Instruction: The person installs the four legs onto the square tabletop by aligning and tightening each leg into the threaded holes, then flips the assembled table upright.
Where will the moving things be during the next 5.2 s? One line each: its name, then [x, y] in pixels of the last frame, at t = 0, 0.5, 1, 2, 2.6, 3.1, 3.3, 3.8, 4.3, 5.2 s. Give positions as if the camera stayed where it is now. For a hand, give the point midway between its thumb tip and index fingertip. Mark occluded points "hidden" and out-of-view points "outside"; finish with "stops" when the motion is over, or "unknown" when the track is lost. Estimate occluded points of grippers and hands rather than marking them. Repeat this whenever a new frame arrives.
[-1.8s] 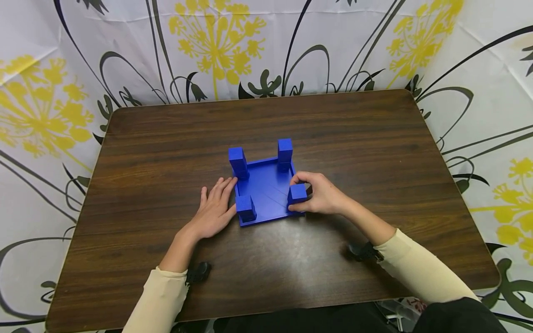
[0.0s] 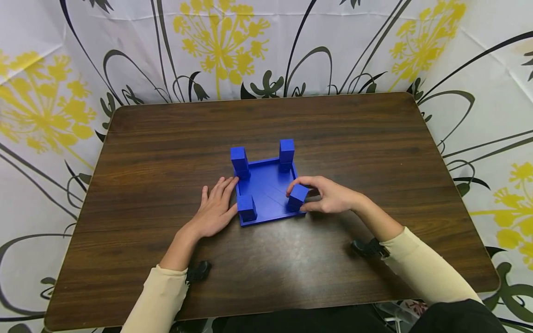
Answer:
right hand: [283, 201] [283, 201] [283, 200] [282, 199] [282, 199] [283, 198] [283, 198] [282, 198] [291, 189] [282, 179]

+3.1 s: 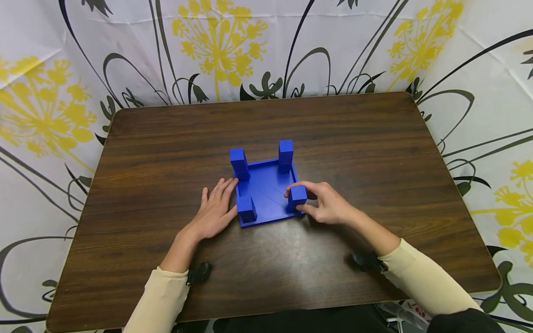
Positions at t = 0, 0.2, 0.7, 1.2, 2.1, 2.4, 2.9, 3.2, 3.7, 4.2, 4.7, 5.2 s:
blue table leg: [297, 199] [297, 199] [297, 199] [297, 198] [297, 199] [297, 199] [299, 200] [299, 200] [299, 201] [299, 201] [298, 189] [293, 181]
left hand: [230, 192] [230, 192] [230, 192] [227, 191] [230, 188] [228, 187] [230, 183] [230, 181] [228, 178] [227, 178] [225, 177] [223, 176]
right hand: [282, 199] [282, 199] [281, 199] [290, 190] [281, 180] [283, 179] [283, 176] [283, 176] [284, 174] [286, 170] [288, 164] [286, 173]

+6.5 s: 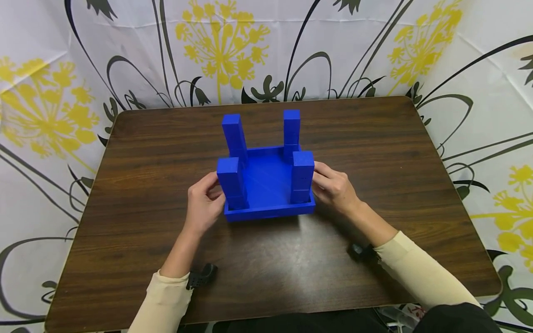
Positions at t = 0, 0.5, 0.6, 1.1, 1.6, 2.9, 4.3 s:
blue table leg: [302, 177] [304, 172] [304, 172] [304, 166] [301, 143] hidden hidden
blue square tabletop with attached legs: [269, 181] [270, 182] [270, 182] [270, 185] [270, 182] [266, 169] [267, 171]
left hand: [221, 182] [221, 181] [220, 182] [222, 181] [220, 180] [219, 171] [223, 173]
right hand: [296, 177] [298, 176] [298, 176] [298, 175] [294, 173] [292, 160] [288, 162]

